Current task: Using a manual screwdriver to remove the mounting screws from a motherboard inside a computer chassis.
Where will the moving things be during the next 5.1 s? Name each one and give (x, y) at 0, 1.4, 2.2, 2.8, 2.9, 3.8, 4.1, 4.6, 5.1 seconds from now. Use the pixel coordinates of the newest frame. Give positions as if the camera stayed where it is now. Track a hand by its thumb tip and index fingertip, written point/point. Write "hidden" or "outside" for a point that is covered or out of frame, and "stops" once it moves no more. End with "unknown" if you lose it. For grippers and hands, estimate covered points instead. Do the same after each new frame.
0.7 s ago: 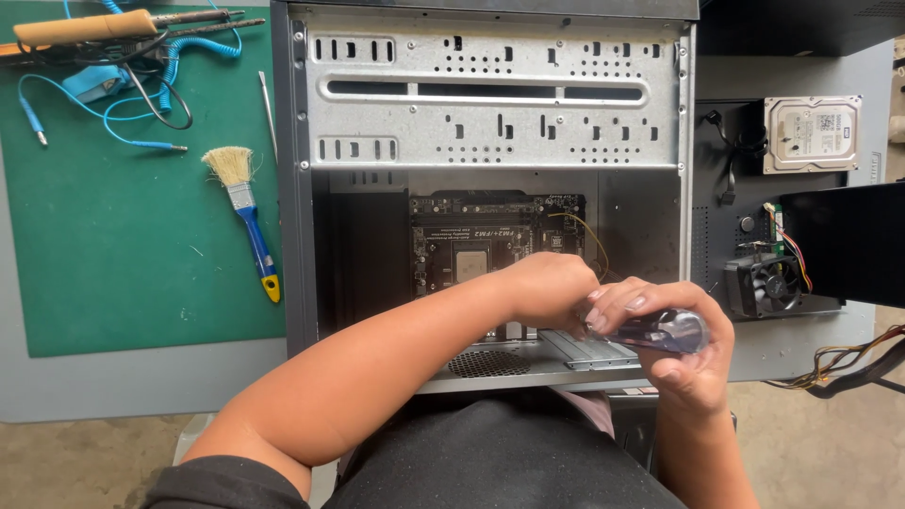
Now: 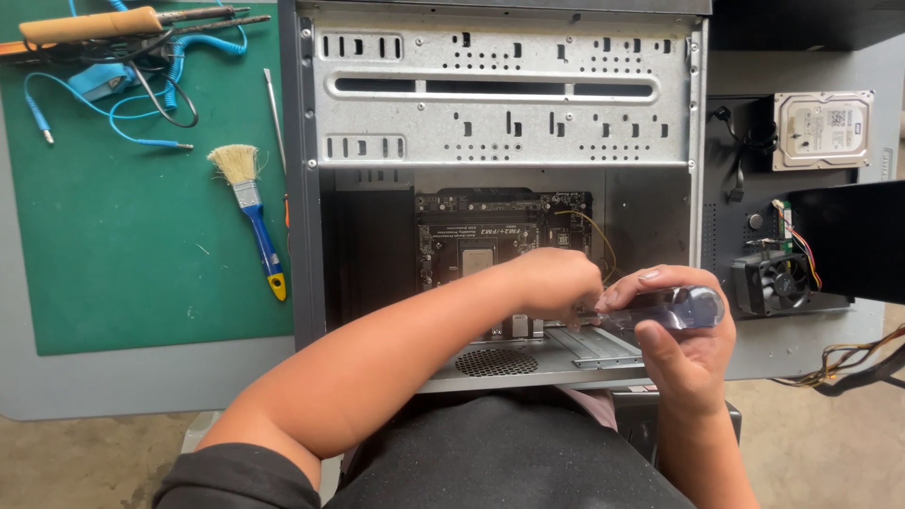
screwdriver with clear and dark handle: (665, 312) (688, 308) (681, 307) (685, 308) (694, 311) outside outside outside outside
left hand: (582, 332)/(582, 315) (598, 335)/(586, 313) (594, 346)/(586, 322) (587, 325)/(585, 310) (589, 328)/(590, 312) (541, 273)/(514, 284) (604, 256)/(605, 279) (747, 321)/(749, 325) (770, 342)/(735, 347)
right hand: (640, 331)/(647, 285) (671, 312)/(661, 282) (666, 309)/(652, 279) (672, 309)/(660, 282) (680, 315)/(671, 286) outside outside outside outside

